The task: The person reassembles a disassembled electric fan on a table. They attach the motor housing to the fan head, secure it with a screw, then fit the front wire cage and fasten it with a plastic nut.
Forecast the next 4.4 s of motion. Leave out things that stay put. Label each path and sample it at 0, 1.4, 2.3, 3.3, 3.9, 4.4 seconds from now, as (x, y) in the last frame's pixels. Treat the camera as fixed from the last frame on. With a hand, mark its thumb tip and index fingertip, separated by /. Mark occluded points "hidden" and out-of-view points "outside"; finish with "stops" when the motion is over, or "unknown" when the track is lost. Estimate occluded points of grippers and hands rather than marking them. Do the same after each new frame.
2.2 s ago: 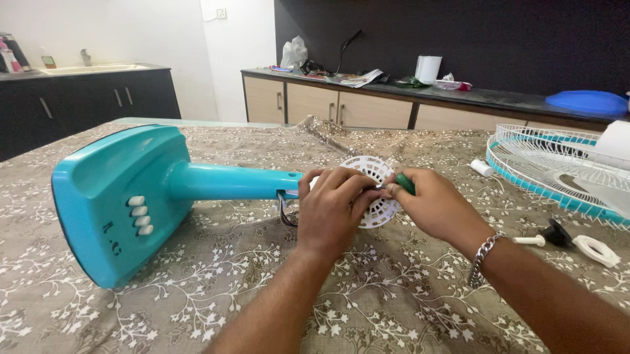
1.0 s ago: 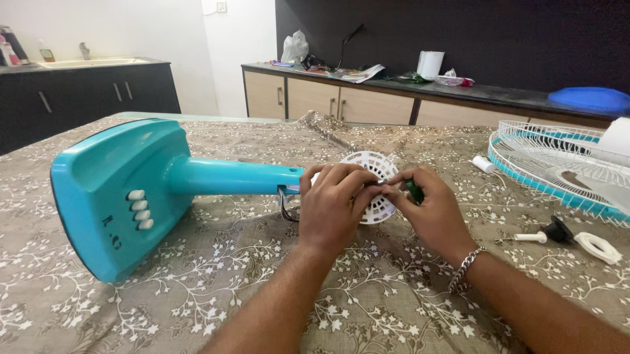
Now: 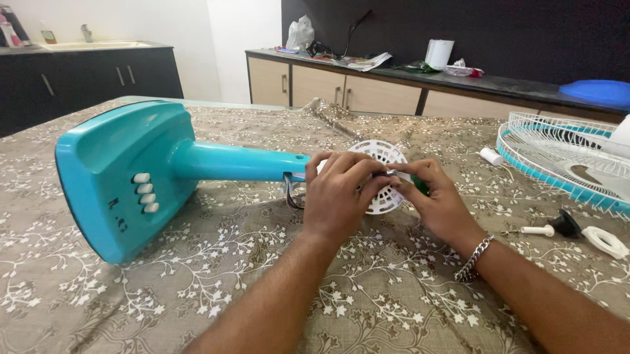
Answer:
green-handled screwdriver: (419, 184) (415, 181) (420, 186) (421, 183) (445, 167) (434, 151)
left hand: (388, 178)/(380, 170) (385, 184)/(379, 176) (386, 184)/(378, 177) (384, 166)/(378, 162) (387, 170)/(378, 165) (387, 172)/(379, 166)
right hand: (396, 185)/(389, 173) (398, 182)/(389, 168) (395, 184)/(395, 182) (396, 179)/(395, 177) (439, 150)/(430, 144) (441, 148)/(437, 140)

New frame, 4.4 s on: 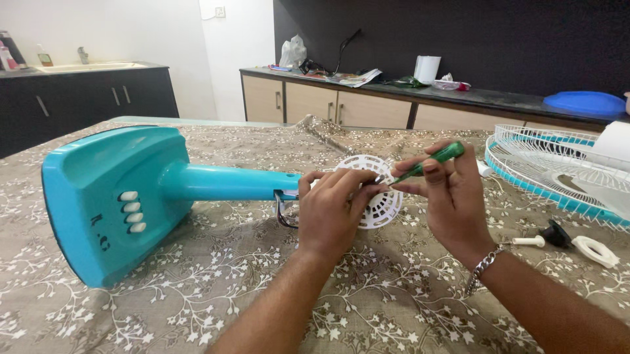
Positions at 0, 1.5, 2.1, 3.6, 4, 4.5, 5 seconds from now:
green-handled screwdriver: (425, 164) (404, 172) (411, 172) (410, 172) (407, 168) (409, 171) (411, 174)
right hand: (431, 161)/(428, 153) (417, 179)/(406, 159) (400, 180)/(402, 157) (421, 170)/(416, 136) (397, 181)/(395, 148) (404, 176)/(410, 157) (401, 185)/(409, 165)

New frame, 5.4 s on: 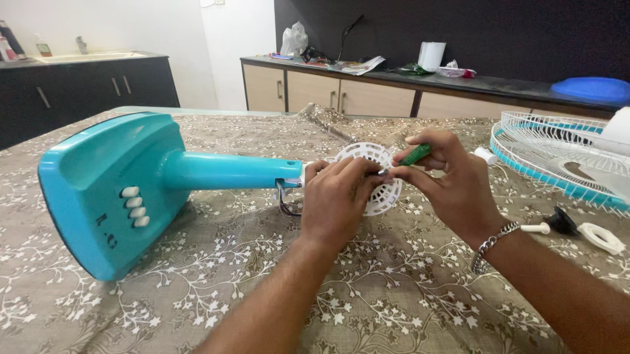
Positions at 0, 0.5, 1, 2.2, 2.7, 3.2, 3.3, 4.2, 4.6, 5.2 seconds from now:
green-handled screwdriver: (412, 157) (418, 155) (411, 156) (417, 177) (415, 186) (428, 190) (429, 190) (495, 188) (513, 217) (490, 209)
left hand: (378, 175)/(374, 174) (381, 174)/(374, 170) (383, 174)/(374, 170) (381, 172)/(365, 152) (347, 226)/(344, 139) (349, 236)/(345, 147) (349, 233)/(350, 146) (373, 229)/(336, 145) stops
right hand: (399, 170)/(414, 140) (418, 165)/(428, 129) (407, 172)/(411, 127) (371, 216)/(404, 167) (376, 214)/(400, 172) (381, 232)/(407, 180) (380, 232)/(407, 179) (480, 211)/(478, 206) (503, 240)/(506, 236) (487, 223)/(490, 227)

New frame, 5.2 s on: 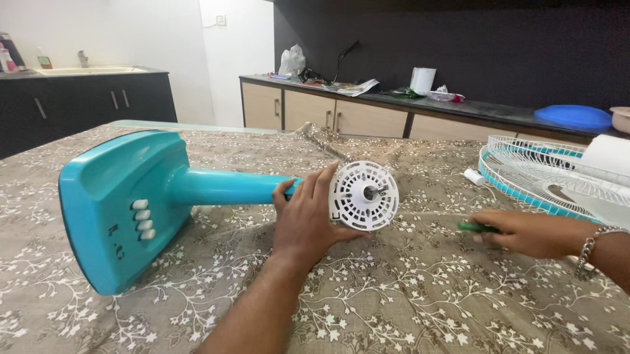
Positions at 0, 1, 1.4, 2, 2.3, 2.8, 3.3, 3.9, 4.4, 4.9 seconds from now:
green-handled screwdriver: (478, 227) (389, 213) (384, 224) (381, 229) (384, 227) (383, 234) (406, 218) (395, 212) (406, 217) (405, 219)
left hand: (369, 243)/(333, 163) (366, 242)/(329, 168) (365, 244)/(330, 168) (364, 244)/(330, 167) (365, 246)/(331, 168) (365, 242)/(330, 167) (364, 240)/(334, 165) (366, 240)/(334, 178) (369, 249)/(349, 176) (373, 237)/(364, 184)
right hand: (475, 241)/(479, 245) (377, 218)/(381, 208) (372, 232)/(371, 213) (366, 235)/(366, 217) (370, 232)/(369, 215) (368, 234)/(371, 219) (391, 225)/(406, 188) (364, 229)/(375, 190) (371, 234)/(382, 202) (371, 231)/(388, 189)

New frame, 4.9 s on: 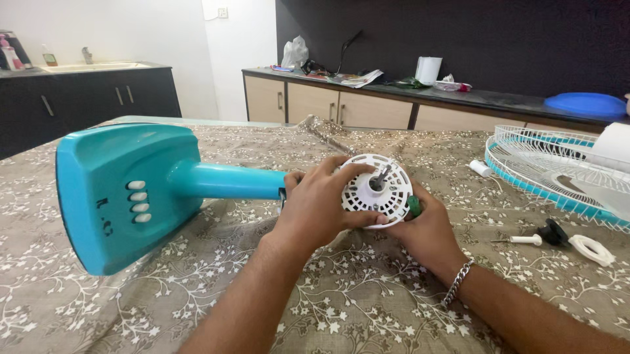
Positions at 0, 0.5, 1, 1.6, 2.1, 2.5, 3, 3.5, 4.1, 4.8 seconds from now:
green-handled screwdriver: (413, 206) (409, 205) (456, 177) (413, 144) (407, 161) (403, 157) (407, 163) (397, 160) (393, 164) (389, 171)
left hand: (381, 227)/(369, 171) (381, 184)/(381, 175) (382, 172)/(375, 161) (377, 169)/(372, 160) stops
right hand: (378, 221)/(394, 176) (371, 221)/(393, 158) (459, 169)/(442, 174) (414, 143)/(414, 130) (400, 170)/(396, 163) (393, 170)/(392, 160) (399, 173)/(397, 160) (383, 179)/(386, 159) (387, 180)/(387, 138) (401, 168)/(390, 147)

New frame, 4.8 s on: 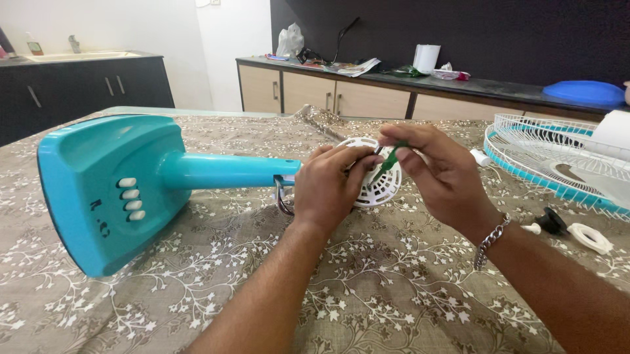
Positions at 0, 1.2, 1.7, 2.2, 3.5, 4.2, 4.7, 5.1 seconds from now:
right hand: (401, 159)/(391, 137) (385, 168)/(384, 146) (390, 163)/(380, 129) (391, 166)/(385, 140) (393, 173)/(387, 150) (381, 178)/(380, 140) (383, 179)/(385, 151) (387, 175)/(384, 145)

